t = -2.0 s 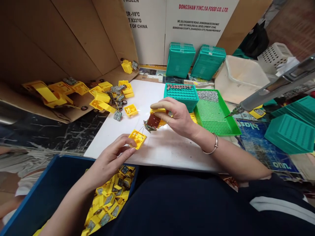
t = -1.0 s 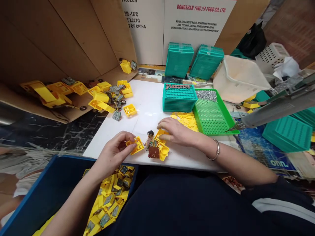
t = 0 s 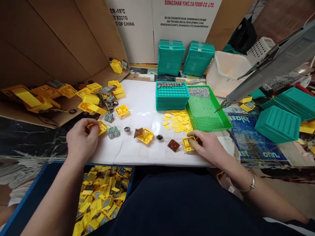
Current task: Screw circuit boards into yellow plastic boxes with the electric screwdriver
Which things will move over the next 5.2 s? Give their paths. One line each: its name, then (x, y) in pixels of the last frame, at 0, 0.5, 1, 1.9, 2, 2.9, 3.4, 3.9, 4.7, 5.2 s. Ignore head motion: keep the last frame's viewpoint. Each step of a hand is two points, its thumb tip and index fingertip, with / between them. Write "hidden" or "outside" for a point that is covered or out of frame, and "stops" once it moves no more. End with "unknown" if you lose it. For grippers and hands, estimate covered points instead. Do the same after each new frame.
yellow plastic box with wired circuit board: (190, 144) (192, 146) (194, 148) (187, 147) (187, 148) (186, 143) (178, 144) (178, 143) (180, 139) (181, 143)
left hand: (98, 127)/(99, 125) (134, 138)/(138, 133) (151, 143)/(156, 139) (186, 156)/(181, 141) (187, 155)/(182, 143) (191, 147)/(183, 135) (187, 149)/(179, 138) (185, 145)/(177, 136) (183, 142)/(178, 132) (180, 145)/(182, 137)
right hand: (190, 137)/(187, 135) (174, 139)/(170, 134) (177, 129)/(178, 125) (203, 148)/(200, 146) (202, 147)/(200, 145) (195, 146)/(188, 146) (188, 131)/(185, 120) (194, 142)/(189, 136) (189, 160)/(183, 156) (188, 154)/(182, 148)

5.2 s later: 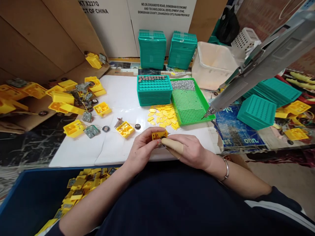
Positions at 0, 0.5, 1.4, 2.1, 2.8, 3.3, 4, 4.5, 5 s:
yellow plastic box with wired circuit board: (159, 137) (159, 140) (162, 137) (174, 135) (174, 134) (174, 134) (175, 133) (163, 131) (154, 134)
gray electric screwdriver: (266, 66) (266, 66) (266, 66) (241, 60) (259, 49) (244, 68) (236, 71) (280, 56) (281, 53)
left hand: (161, 140)/(163, 131) (156, 141)/(164, 130) (161, 136)/(164, 130) (174, 133)/(176, 128) (175, 133)/(177, 127) (175, 134)/(178, 127) (177, 133)/(177, 126) (169, 129)/(167, 126) (153, 131)/(157, 127)
right hand: (169, 147)/(161, 142) (162, 141)/(158, 139) (228, 103)/(266, 76) (211, 77)/(208, 80) (218, 73)/(216, 78) (185, 109)/(177, 98) (188, 108)/(179, 100) (233, 94)/(253, 72) (162, 76)/(159, 79)

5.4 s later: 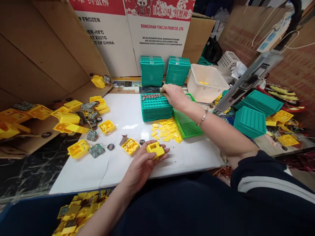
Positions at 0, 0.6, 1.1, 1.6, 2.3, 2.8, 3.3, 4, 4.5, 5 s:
yellow plastic box with wired circuit board: (156, 151) (159, 147) (159, 148) (160, 150) (154, 145) (157, 153) (150, 152) (151, 147) stops
left hand: (156, 151)/(156, 143) (166, 152)/(158, 139) (160, 144)/(159, 140) (161, 146)/(161, 143) (162, 149)/(156, 138) (161, 154)/(159, 145) (152, 150)/(151, 144) (157, 153)/(153, 140) (158, 151)/(153, 138) (159, 150)/(154, 139)
right hand: (164, 94)/(162, 96) (161, 141)/(159, 140) (170, 107)/(166, 106) (169, 92)/(167, 93) (158, 145)/(158, 147) (155, 147)/(163, 143) (152, 133)/(152, 135) (148, 145)/(147, 145) (153, 145)/(153, 144) (153, 145)/(154, 145)

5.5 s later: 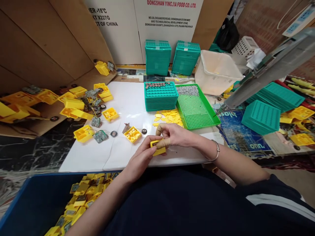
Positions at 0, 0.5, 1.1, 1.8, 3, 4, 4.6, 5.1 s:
yellow plastic box with wired circuit board: (158, 147) (151, 141) (164, 140) (167, 140) (177, 142) (177, 138) stops
gray electric screwdriver: (273, 69) (273, 69) (273, 69) (273, 69) (247, 68) (275, 61) (247, 77) (251, 76)
left hand: (157, 147)/(162, 140) (151, 138)/(152, 134) (164, 136)/(165, 132) (170, 142)/(173, 135) (186, 139)/(182, 137) (179, 135)/(179, 132) stops
right hand: (155, 147)/(159, 138) (154, 123)/(154, 126) (171, 141)/(175, 138) (171, 140)/(171, 140) (218, 85)/(216, 82) (231, 87)/(218, 90) (196, 116)/(183, 100) (205, 116)/(182, 109)

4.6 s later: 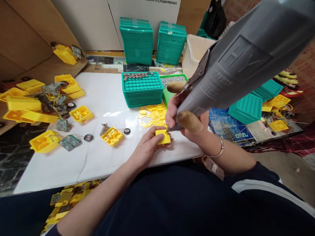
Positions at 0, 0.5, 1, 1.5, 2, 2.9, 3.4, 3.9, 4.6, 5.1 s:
yellow plastic box with wired circuit board: (112, 136) (112, 136) (112, 136) (114, 136) (137, 138) (132, 138) (138, 140) (135, 139) (135, 142) (135, 138)
gray electric screwdriver: (241, 59) (246, 59) (248, 44) stops
left hand: (166, 134)/(167, 129) (168, 134)/(169, 130) (101, 172)/(101, 170) (119, 142)/(108, 133) (142, 147)/(137, 132) (142, 139)/(132, 128) (149, 144)/(144, 132) (146, 140)/(138, 132) (144, 143)/(140, 133) (141, 139)/(140, 127)
right hand: (179, 115)/(165, 94) (190, 114)/(165, 104) unknown

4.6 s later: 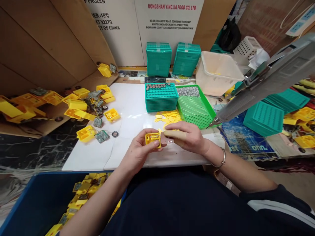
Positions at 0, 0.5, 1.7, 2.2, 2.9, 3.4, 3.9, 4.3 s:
yellow plastic box with wired circuit board: (153, 140) (153, 136) (165, 140) (180, 139) stops
gray electric screwdriver: (271, 79) (271, 79) (272, 84) (245, 69) (246, 77) (261, 64) (252, 76) (240, 84)
left hand: (160, 141)/(157, 133) (158, 138)/(157, 128) (163, 140)/(167, 132) (178, 138)/(180, 133) stops
right hand: (169, 139)/(163, 136) (165, 149)/(162, 146) (233, 113)/(226, 102) (216, 83)/(215, 80) (219, 86)/(216, 83) (226, 80)/(224, 76) (194, 111)/(186, 94) (182, 117)/(179, 112)

